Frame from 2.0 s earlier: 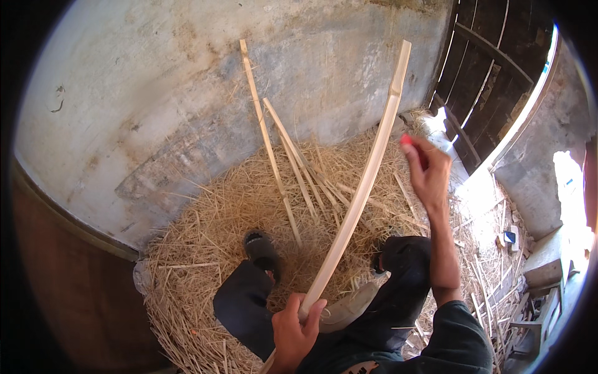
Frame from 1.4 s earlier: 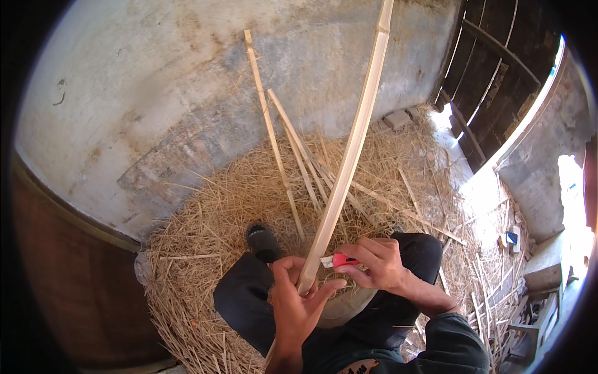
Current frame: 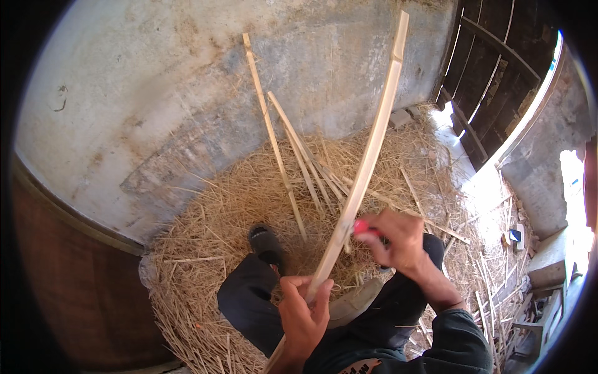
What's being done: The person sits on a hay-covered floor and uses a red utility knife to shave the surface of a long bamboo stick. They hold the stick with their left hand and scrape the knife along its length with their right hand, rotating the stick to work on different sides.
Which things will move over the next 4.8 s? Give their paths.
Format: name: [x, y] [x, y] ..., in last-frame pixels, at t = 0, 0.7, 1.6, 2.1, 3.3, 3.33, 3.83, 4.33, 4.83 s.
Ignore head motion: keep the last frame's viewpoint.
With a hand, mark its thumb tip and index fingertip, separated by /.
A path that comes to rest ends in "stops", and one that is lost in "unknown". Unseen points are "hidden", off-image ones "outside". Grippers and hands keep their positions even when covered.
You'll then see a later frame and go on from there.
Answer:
long bamboo stick: [359, 192] [356, 209] [363, 184] [361, 190] [362, 192] [363, 191] [368, 203] [348, 218] [338, 204]
red utility knife: [363, 227] [420, 147] [349, 261] [360, 237] [350, 261] [349, 262] [384, 211] [407, 188] [408, 162]
left hand: [329, 281]/[307, 282] [319, 306]/[299, 305] [327, 278]/[323, 280] [325, 282]/[318, 286] [331, 284]/[315, 284] [331, 283]/[316, 283] [332, 293]/[317, 295] [309, 303]/[299, 306] [292, 290]/[305, 306]
right hand: [355, 236]/[361, 222] [415, 149]/[416, 149] [345, 270]/[350, 249] [355, 247]/[361, 230] [345, 271]/[351, 254] [345, 271]/[351, 255] [377, 214]/[379, 203] [404, 194]/[403, 177] [398, 168]/[404, 155]

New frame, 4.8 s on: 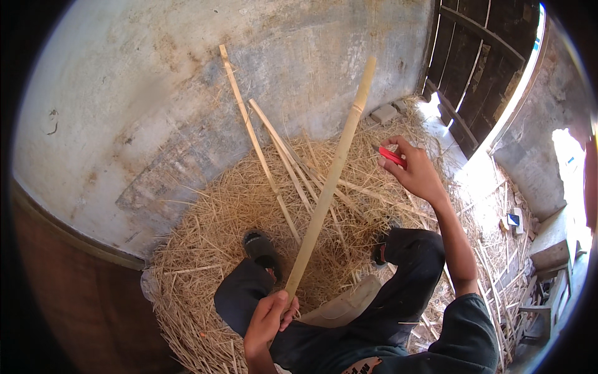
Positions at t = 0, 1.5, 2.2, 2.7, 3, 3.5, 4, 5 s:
long bamboo stick: [323, 204] [353, 180] [354, 188] [364, 206] [365, 206] [345, 207] [337, 186] [344, 187]
red utility knife: [391, 156] [342, 249] [363, 206] [402, 142] [402, 140] [439, 126] [345, 242] [342, 246]
left hand: [283, 291]/[298, 306] [317, 276]/[323, 277] [314, 285]/[317, 287] [314, 304]/[316, 305] [313, 304]/[318, 308] [303, 303]/[308, 307] [302, 281]/[313, 288] [322, 276]/[316, 273]
right hand: [380, 163]/[386, 149] [339, 261]/[344, 236] [355, 215]/[361, 200] [397, 145]/[401, 137] [396, 144]/[401, 135] [430, 127]/[428, 123] [341, 251]/[343, 230] [340, 252]/[344, 234]

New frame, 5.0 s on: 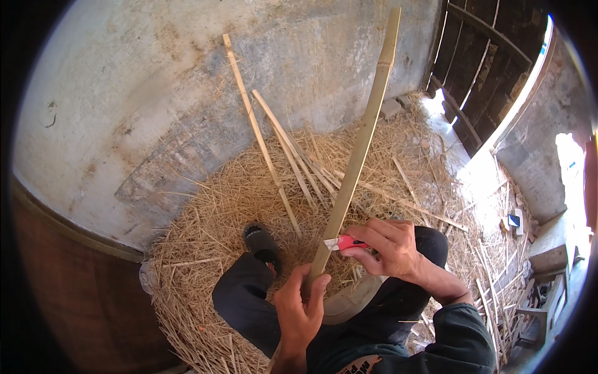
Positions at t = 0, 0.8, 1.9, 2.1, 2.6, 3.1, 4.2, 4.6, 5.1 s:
long bamboo stick: [349, 182] [366, 200] [349, 177] [349, 177] [361, 196] [350, 185] [360, 198] [363, 204] [343, 200]
red utility knife: [347, 243] [410, 132] [335, 254] [335, 253] [404, 147] [347, 248] [388, 161] [398, 147] [416, 139]
left hand: [325, 273]/[319, 271] [320, 301]/[316, 299] [312, 277]/[325, 279] [314, 277]/[323, 280] [316, 300]/[324, 307] [314, 283]/[321, 288] [317, 296]/[318, 302] [318, 304]/[317, 308] [305, 291]/[311, 305]
right hand: [345, 249]/[350, 231] [407, 135]/[409, 125] [335, 262]/[339, 242] [335, 260]/[339, 241] [398, 152]/[400, 146] [344, 254]/[347, 237] [377, 171]/[383, 162] [391, 149]/[393, 144] [395, 140]/[394, 129]

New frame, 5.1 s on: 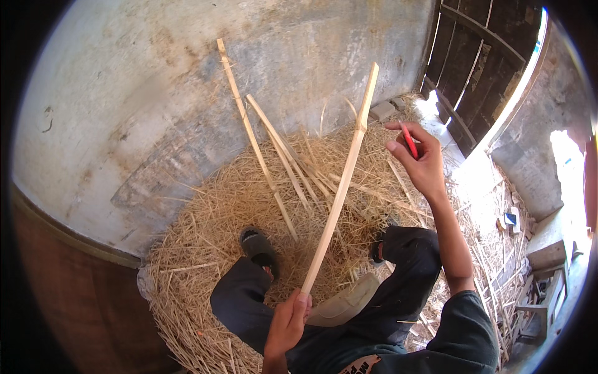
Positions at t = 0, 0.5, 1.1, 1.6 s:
red utility knife: [409, 141] [375, 138] [373, 141] [396, 137]
left hand: [302, 294]/[309, 308] [301, 295]/[305, 307] [299, 293]/[304, 308] [288, 291]/[298, 306]
right hand: [388, 142]/[387, 132] [372, 143]/[369, 135] [361, 146]/[369, 142] [373, 135]/[375, 139]

